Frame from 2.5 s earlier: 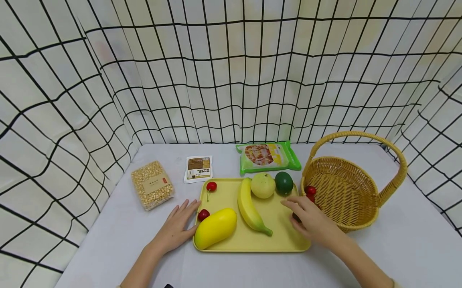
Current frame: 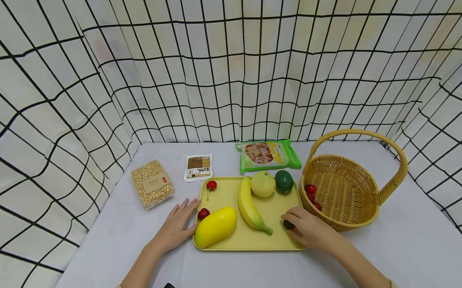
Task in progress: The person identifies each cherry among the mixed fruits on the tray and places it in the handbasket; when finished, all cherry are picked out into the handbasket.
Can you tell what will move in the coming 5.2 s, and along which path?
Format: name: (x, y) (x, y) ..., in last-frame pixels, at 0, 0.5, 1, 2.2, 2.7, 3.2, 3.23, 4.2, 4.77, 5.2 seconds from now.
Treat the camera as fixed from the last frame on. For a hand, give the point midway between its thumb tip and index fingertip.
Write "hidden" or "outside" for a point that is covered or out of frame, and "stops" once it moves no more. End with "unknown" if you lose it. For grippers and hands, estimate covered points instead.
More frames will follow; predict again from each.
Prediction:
dark maroon cherry: (289, 224) (288, 222) (292, 215) (314, 195) (319, 192) stops
right hand: (276, 223) (275, 222) (279, 215) (301, 195) (306, 192) stops

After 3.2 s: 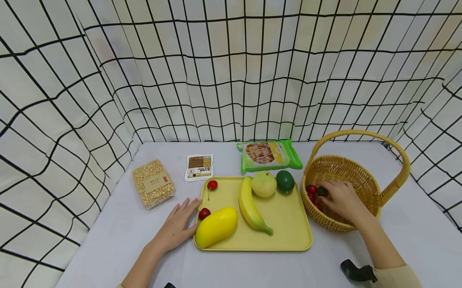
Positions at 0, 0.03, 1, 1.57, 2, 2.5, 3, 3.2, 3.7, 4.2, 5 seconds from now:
right hand: (309, 191) (309, 191) (308, 192) (308, 192) (307, 189) (295, 190) (280, 194) (274, 195) (258, 194) (239, 197) (219, 196)

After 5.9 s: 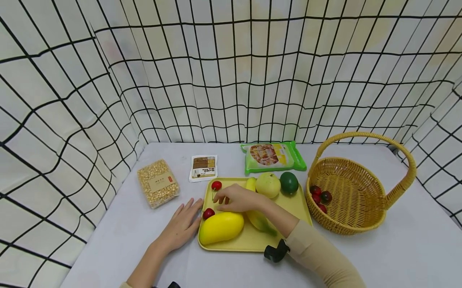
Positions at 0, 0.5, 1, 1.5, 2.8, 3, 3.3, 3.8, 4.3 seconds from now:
deep red cherry: (209, 214) (209, 214) (208, 214) (209, 214) (220, 204) (223, 204) (227, 206) (239, 202) (252, 200)
right hand: (208, 206) (205, 211) (200, 213) (200, 213) (212, 203) (215, 204) (219, 206) (231, 203) (243, 200)

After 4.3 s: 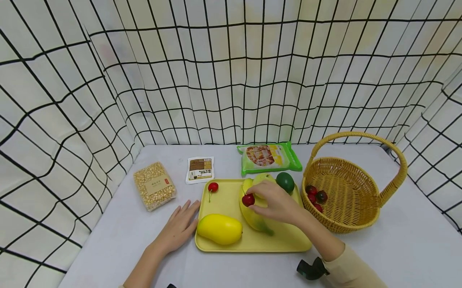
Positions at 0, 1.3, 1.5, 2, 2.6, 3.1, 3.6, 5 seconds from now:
deep red cherry: (248, 200) (299, 193) (306, 193) (320, 193) (324, 201) (325, 204) (326, 206) hidden
right hand: (239, 201) (289, 195) (296, 195) (310, 195) (313, 201) (313, 203) (313, 203) (293, 196)

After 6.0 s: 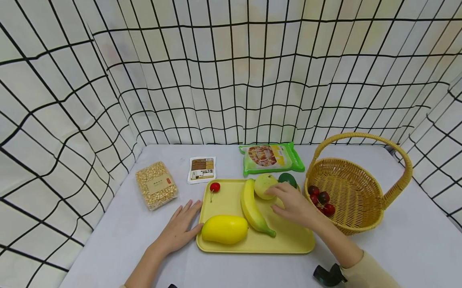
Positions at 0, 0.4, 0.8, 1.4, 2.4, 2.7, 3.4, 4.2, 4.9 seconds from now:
bright red cherry: (214, 187) (214, 187) (214, 187) (214, 187) (214, 188) (215, 188) (224, 190) (228, 186) (233, 188)
right hand: (259, 200) (245, 199) (231, 197) (220, 193) (210, 188) (209, 189) (214, 191) (217, 188) (222, 189)

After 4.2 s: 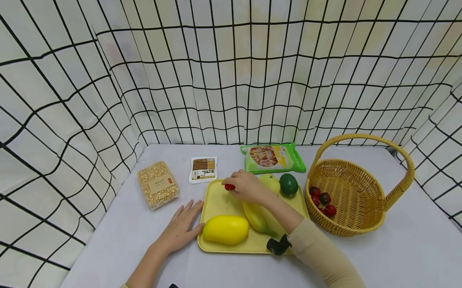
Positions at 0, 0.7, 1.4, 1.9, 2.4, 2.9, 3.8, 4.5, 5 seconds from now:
bright red cherry: (230, 186) (234, 188) (248, 191) (262, 194) (278, 195) (301, 196) (336, 203) (336, 210) (334, 211)
right hand: (219, 188) (223, 189) (236, 192) (248, 194) (264, 195) (288, 196) (322, 200) (321, 210) (320, 212)

